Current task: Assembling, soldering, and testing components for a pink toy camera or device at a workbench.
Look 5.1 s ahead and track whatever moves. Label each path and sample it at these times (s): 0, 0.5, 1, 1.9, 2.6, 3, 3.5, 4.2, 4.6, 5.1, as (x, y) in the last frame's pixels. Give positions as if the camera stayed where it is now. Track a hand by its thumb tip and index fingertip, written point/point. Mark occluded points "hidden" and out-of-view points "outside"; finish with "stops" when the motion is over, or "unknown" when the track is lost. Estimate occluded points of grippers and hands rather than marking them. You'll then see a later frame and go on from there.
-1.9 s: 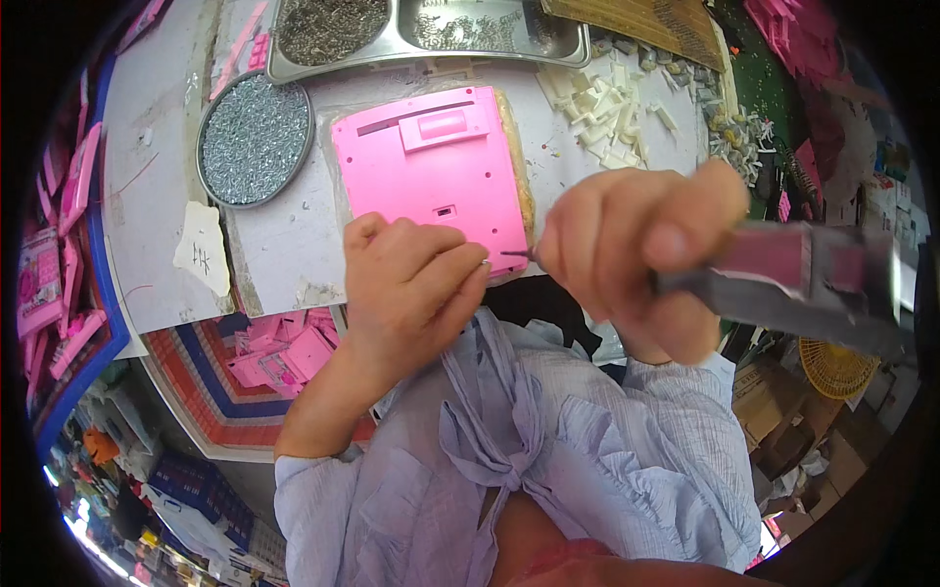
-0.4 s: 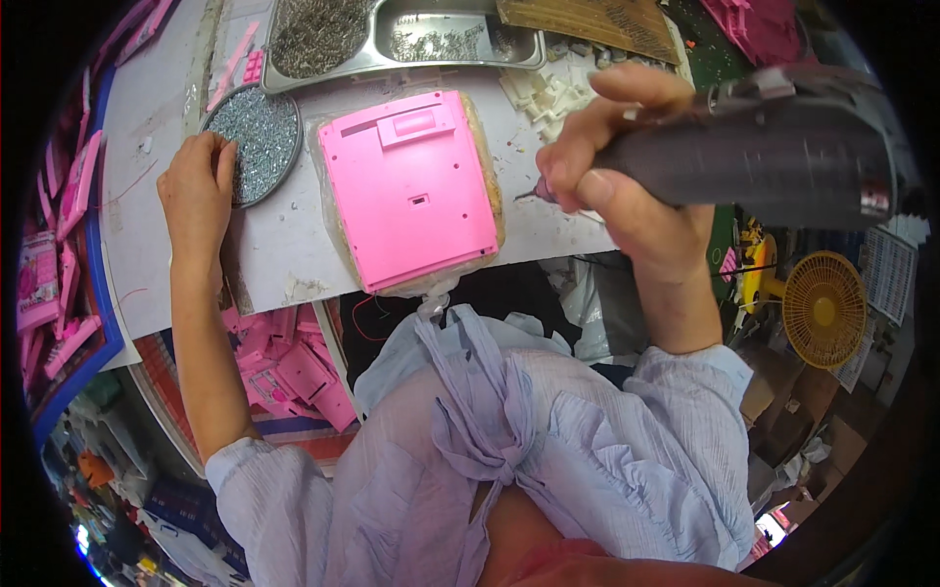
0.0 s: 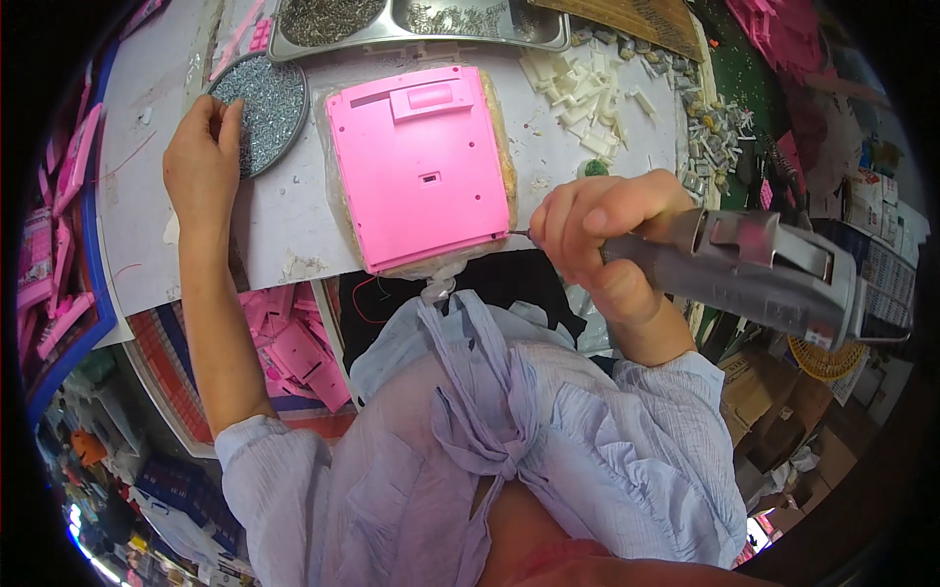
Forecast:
gray electric screwdriver: (720, 267) (697, 306) (726, 303) (639, 181) outside outside outside outside outside (212, 72)
pink toy with closed back cover: (420, 167) (409, 159) (403, 159) (411, 153) (417, 158) (414, 154) (394, 165) stops
left hand: (240, 102)/(225, 118) (444, 224)/(419, 228) (446, 219)/(427, 223) (446, 233)/(434, 231) (449, 229)/(436, 230) (448, 226)/(441, 210) (385, 194)/(367, 173) (261, 120)/(257, 122) (289, 131)/(279, 133) (358, 193)/(330, 183)
right hand: (593, 293)/(593, 212) (546, 311)/(567, 259) (529, 288)/(569, 255) (460, 165)/(504, 148) (447, 17)/(508, 26) outside (258, 167)/(289, 71) (273, 68)/(285, 52) (286, 106)/(316, 83) (200, 161)/(223, 98)

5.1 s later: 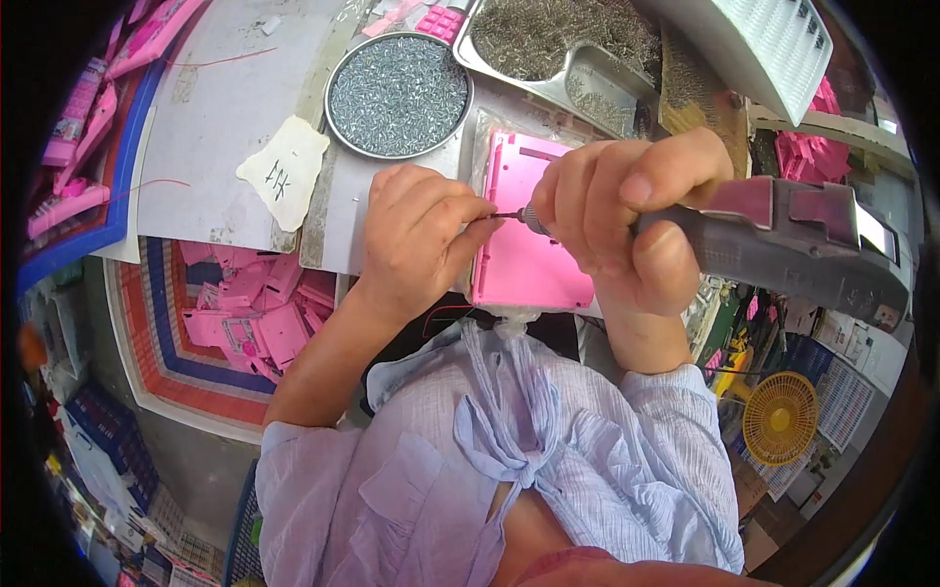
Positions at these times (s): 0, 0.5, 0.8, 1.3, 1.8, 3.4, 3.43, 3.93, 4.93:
gray electric screwdriver: (749, 247) (707, 257) (669, 291) (728, 303) (639, 361) (781, 254) (775, 245) (778, 226) (765, 57)
pink toy with closed back cover: (535, 227) (535, 227) (535, 227) (535, 227) (535, 227) (261, 327) (266, 335) hidden hidden
left hand: (491, 227)/(483, 211) (425, 230)/(414, 240) (443, 252)/(430, 254) (479, 284)/(480, 272) (433, 244)/(471, 212) (254, 340)/(257, 344) (259, 344)/(262, 347) unknown
right hand: (676, 245)/(632, 166) (532, 276)/(548, 237) (472, 275)/(503, 261) (566, 358)/(561, 296) (472, 343)/(496, 331) (777, 264)/(774, 235) (771, 256)/(767, 227) (775, 253)/(771, 176) (625, 214)/(655, 105)

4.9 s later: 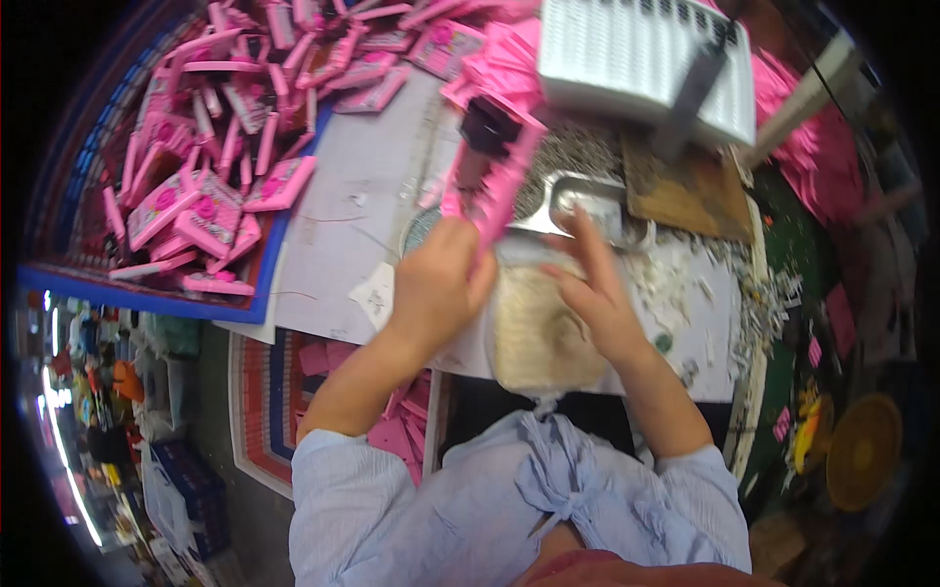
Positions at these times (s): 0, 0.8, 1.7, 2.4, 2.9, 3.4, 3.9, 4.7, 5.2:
open pink toy casing with circuit board: (489, 169) (539, 321) (538, 320) (540, 326) (542, 325) (537, 317) (542, 332) (540, 327) (539, 324)
left hand: (477, 250)/(466, 245) (507, 389)/(514, 360) (578, 390)/(592, 367) (504, 440)/(506, 430) (510, 444)/(509, 453) (500, 400)/(498, 385) stops
right hand: (555, 289)/(573, 209) (582, 318)/(595, 327) (565, 321)/(554, 311) (564, 393)/(537, 369) (517, 399)/(512, 379) (512, 399)/(513, 378) (635, 10)/(632, 6) (825, 185)/(816, 170) (570, 364)/(570, 354)

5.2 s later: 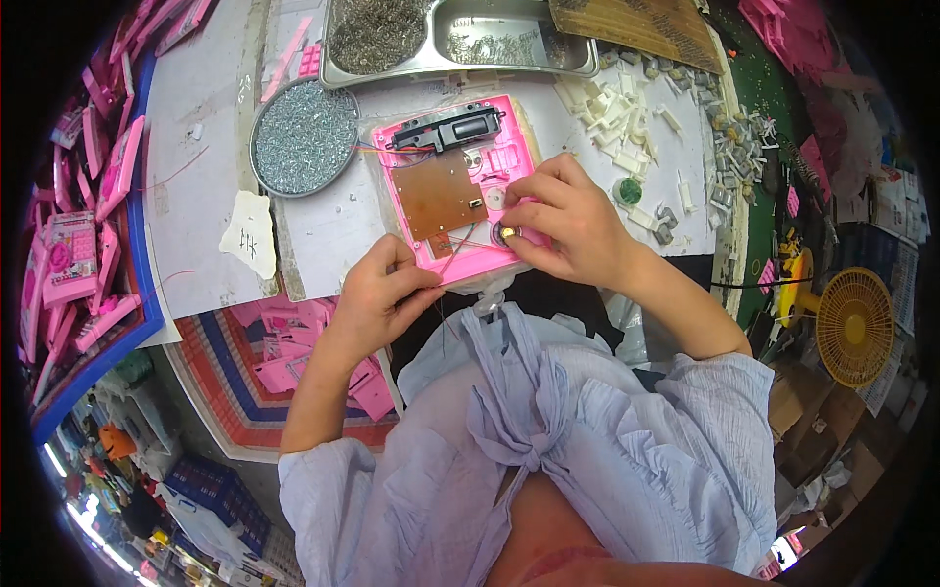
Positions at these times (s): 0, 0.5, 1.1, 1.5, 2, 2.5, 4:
open pink toy casing with circuit board: (463, 191) (480, 196) (496, 186) (496, 186) (496, 186) (491, 187) (508, 186)
small round black speaker: (505, 233) (530, 239) stops
white plastic latch piece: hidden (618, 149) (653, 161) (600, 237) (578, 245) (637, 239) (542, 198)
left hand: (438, 296)/(432, 278) (446, 304)/(444, 285) (454, 20)/(447, 20) (512, 194)/(511, 164) (486, 221)/(488, 213) (527, 207)/(531, 189) (482, 203)/(478, 198)
right hand: (517, 237)/(515, 224) (593, 168)/(602, 152) (666, 183)/(665, 172) (598, 263)/(598, 221) (578, 269)/(575, 238) (625, 263)/(635, 233) (558, 212)/(547, 185)

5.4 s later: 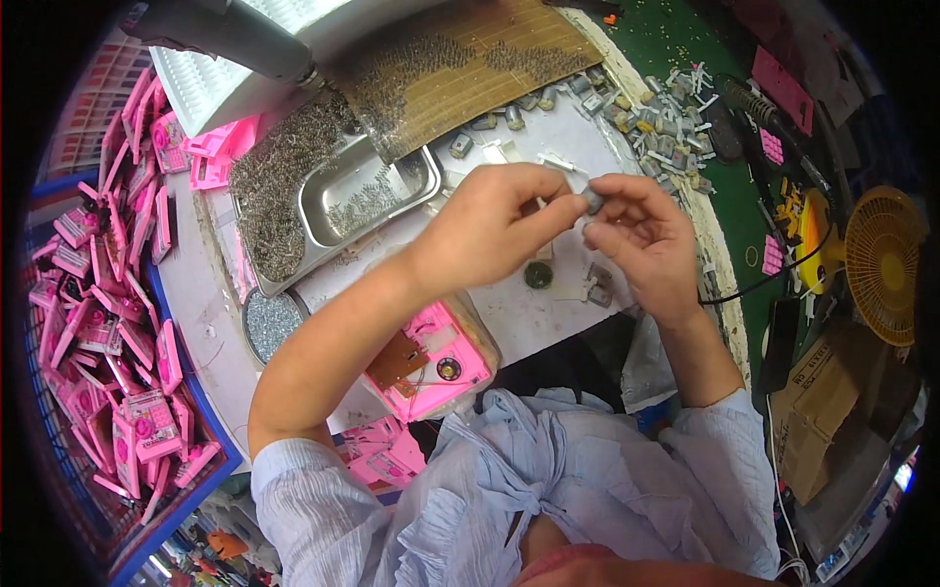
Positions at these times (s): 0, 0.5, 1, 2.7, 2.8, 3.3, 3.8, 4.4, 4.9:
open pink toy casing with circuit board: (426, 360) (426, 360) (426, 360) (426, 360) (426, 360) (426, 360) (426, 360) (404, 336) (410, 340)
small gray motor: (590, 201) (609, 186) (615, 205) (477, 359) (479, 364) (470, 378) (454, 373) (460, 295) (436, 300)
left hand: (570, 204)/(552, 213) (450, 65)/(454, 56) (454, 53)/(439, 50) (468, 386)/(446, 370) (468, 387)/(446, 372) (453, 389)/(437, 384) (447, 383)/(430, 378) (454, 357)/(452, 344) (374, 342)/(342, 322)
right hand: (590, 236)/(590, 180) (608, 218)/(607, 169) (612, 239)/(614, 185) (490, 383)/(454, 344) (491, 384)/(456, 344) (475, 389)/(447, 372) (478, 379)/(443, 376) (478, 307)/(455, 287) (450, 303)/(436, 288)

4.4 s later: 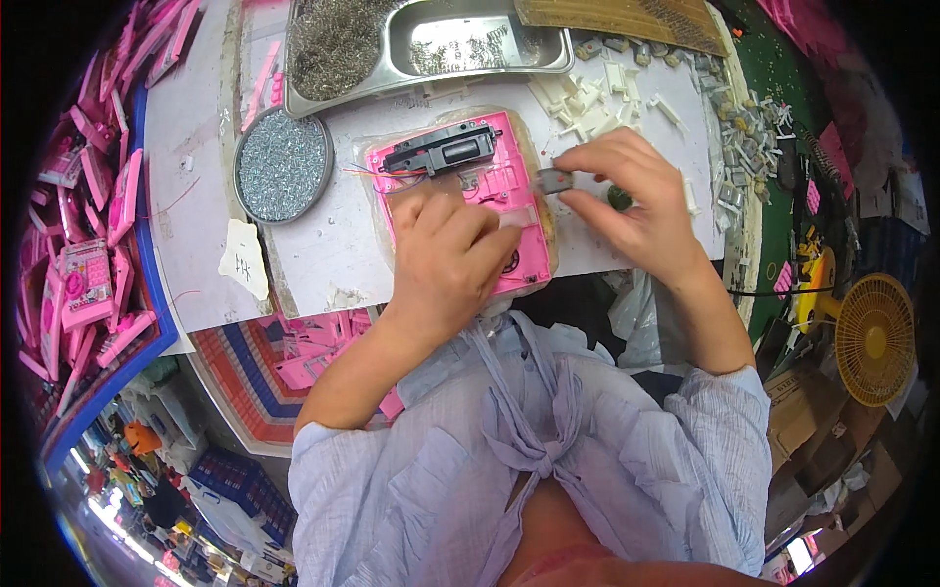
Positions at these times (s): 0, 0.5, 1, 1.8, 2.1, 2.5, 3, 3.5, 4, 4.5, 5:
small gray motor: (554, 181) (507, 180) hidden hidden (496, 182) (503, 178) stops
black-handled soldering iron: hidden hidden hidden hidden hidden hidden (851, 252) (628, 248) (613, 247) (623, 257) (637, 250)
left hand: (504, 250)/(514, 233) (409, 206)/(385, 168) (434, 241)/(428, 230) (481, 192)/(486, 162) (477, 184)/(477, 176) (486, 201)/(486, 190) (491, 203)/(487, 195) (488, 197)/(486, 189) (487, 199)/(485, 192) (490, 198)/(486, 192) (490, 198)/(489, 185)
right hand: (570, 200)/(562, 168) (527, 188)/(520, 165) (474, 205)/(451, 188) (506, 187)/(505, 170) (512, 192)/(512, 172) (817, 225)/(814, 215) (860, 277)/(857, 261) (624, 260)/(628, 233) (608, 260)/(614, 232) (617, 268)/(627, 243) (632, 265)/(641, 240)

